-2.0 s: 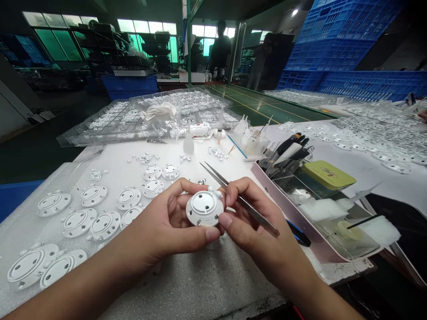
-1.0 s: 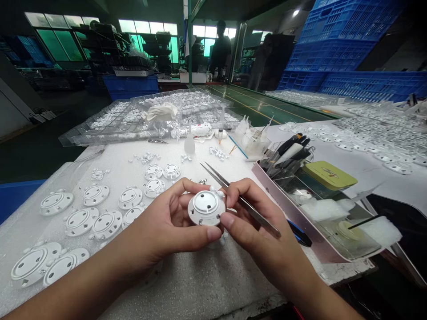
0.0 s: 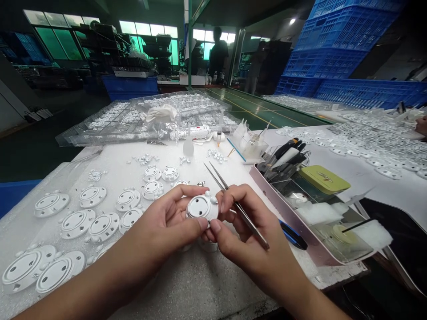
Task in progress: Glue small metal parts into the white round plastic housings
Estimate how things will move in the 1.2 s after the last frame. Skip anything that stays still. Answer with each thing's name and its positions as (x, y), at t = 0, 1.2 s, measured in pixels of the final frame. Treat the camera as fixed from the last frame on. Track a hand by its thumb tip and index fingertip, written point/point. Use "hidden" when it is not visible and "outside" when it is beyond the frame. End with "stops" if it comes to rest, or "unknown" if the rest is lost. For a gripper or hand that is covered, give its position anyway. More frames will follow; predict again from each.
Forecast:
metal tweezers: (237, 204) (268, 188)
left hand: (212, 212)/(208, 191) (193, 195)/(209, 191)
right hand: (212, 219)/(224, 215) (271, 203)/(261, 194)

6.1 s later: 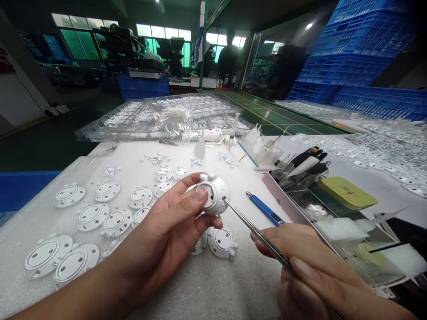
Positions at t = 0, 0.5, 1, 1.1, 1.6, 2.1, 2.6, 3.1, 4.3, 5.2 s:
white round plastic housing: (212, 195) (213, 194) (206, 192) (207, 192) (206, 193) (202, 191) (202, 200) (202, 202) (197, 200) (198, 200)
metal tweezers: hidden hidden (269, 218) (288, 241) (314, 248) (278, 225) (276, 225) (291, 239) (320, 261) (274, 273)
left hand: (209, 190)/(210, 178) (208, 190)/(207, 179) (202, 187)/(204, 184) (201, 186)/(203, 184) (202, 184)/(202, 182) (197, 182)/(199, 184) (198, 179)/(212, 173) (200, 180)/(210, 176) (199, 186)/(203, 175) (200, 188)/(204, 178)

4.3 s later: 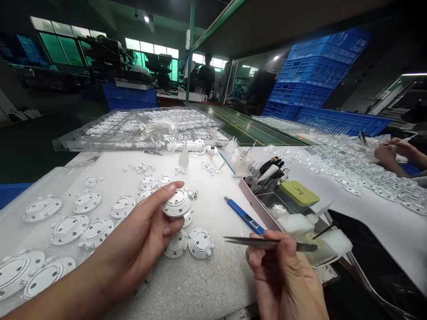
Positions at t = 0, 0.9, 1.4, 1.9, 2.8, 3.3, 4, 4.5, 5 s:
white round plastic housing: (177, 203) (178, 203) (176, 201) (177, 201) (178, 203) (178, 202) (173, 186) (169, 173) (105, 169)
metal tweezers: (268, 244) (240, 262) (268, 269) (255, 251) (250, 241) (280, 246) hidden hidden hidden
left hand: (179, 190)/(183, 181) (180, 192)/(183, 183) (179, 193)/(183, 183) (181, 191)/(183, 181) (180, 192)/(182, 183) (180, 191)/(181, 185) (172, 176)/(174, 169) (176, 176)/(170, 160) (119, 159)/(110, 160)
right hand: (283, 233)/(264, 235) (235, 252)/(223, 240) (255, 266)/(245, 267) (246, 247)/(234, 246) (241, 237)/(233, 229) (267, 243)/(260, 238) (211, 184)/(219, 172) (176, 181)/(182, 158) (191, 178)/(188, 165)

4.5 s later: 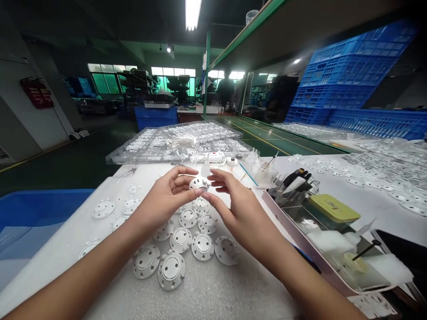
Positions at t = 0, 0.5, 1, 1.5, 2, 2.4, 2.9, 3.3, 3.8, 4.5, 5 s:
white round plastic housing: (199, 185) (145, 180) (151, 188) stops
white round plastic housing: (160, 211) (160, 211) (160, 211) (160, 209) (184, 193) (252, 265) (216, 204) (221, 210) (220, 213) (231, 238) (228, 243)
clear glue syringe with orange tip: (233, 161) (233, 161) (233, 161) (233, 161) (233, 161) (233, 161) (233, 161) (236, 153) (240, 140) (342, 233) (317, 242)
left hand: (205, 187)/(199, 174) (155, 172)/(148, 173) (156, 179)/(149, 181) (161, 217)/(168, 204) (189, 203)/(184, 184) (269, 288)/(251, 244) (210, 199)/(218, 196) (219, 206)/(225, 200) (230, 218)/(226, 195) (244, 251)/(235, 226) (235, 258)/(239, 234)
right hand: (204, 192)/(207, 172) (219, 189)/(216, 179) (229, 189)/(222, 185) unknown

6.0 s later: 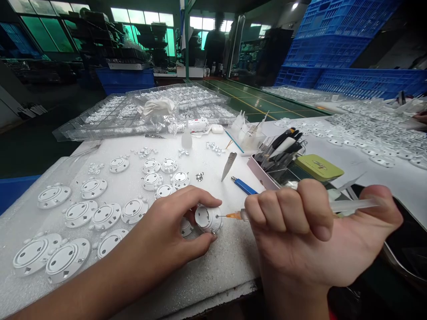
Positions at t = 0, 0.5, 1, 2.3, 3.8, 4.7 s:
metal tweezers: (228, 165) (228, 165) (228, 165) (228, 165) (228, 167) (235, 181)
white round plastic housing: (208, 218) (207, 218) (207, 217) (208, 218) (191, 187) (182, 176)
clear glue syringe with orange tip: (302, 210) (302, 214) (302, 213) hidden (242, 192) (246, 204)
left hand: (212, 230)/(218, 208) (207, 231)/(218, 208) (208, 230)/(219, 207) (206, 231)/(216, 209) (205, 193)/(195, 173) (197, 177)/(183, 161)

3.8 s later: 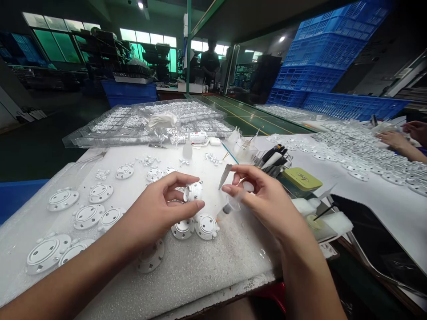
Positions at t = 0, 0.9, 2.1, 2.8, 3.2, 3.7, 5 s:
metal tweezers: (225, 176) (231, 188) (221, 205) (220, 203) (221, 199) (239, 191) (230, 188)
white round plastic housing: (193, 193) (186, 182) (185, 181) (185, 182) (184, 182) (190, 192) (200, 201)
clear glue syringe with orange tip: (237, 199) (240, 209) (243, 228) (241, 224) (241, 222) (254, 223) (255, 226)
left hand: (206, 198)/(197, 181) (200, 183)/(186, 170) (197, 185)/(185, 169) (198, 183)/(185, 170) (196, 187)/(185, 170) (198, 201)/(198, 183) (201, 212)/(214, 191)
right hand: (222, 184)/(225, 171) (231, 189)/(228, 190) (219, 210)/(212, 205) (216, 205)/(212, 204) (219, 202)/(217, 201) (229, 187)/(235, 195) (214, 196)/(218, 191)

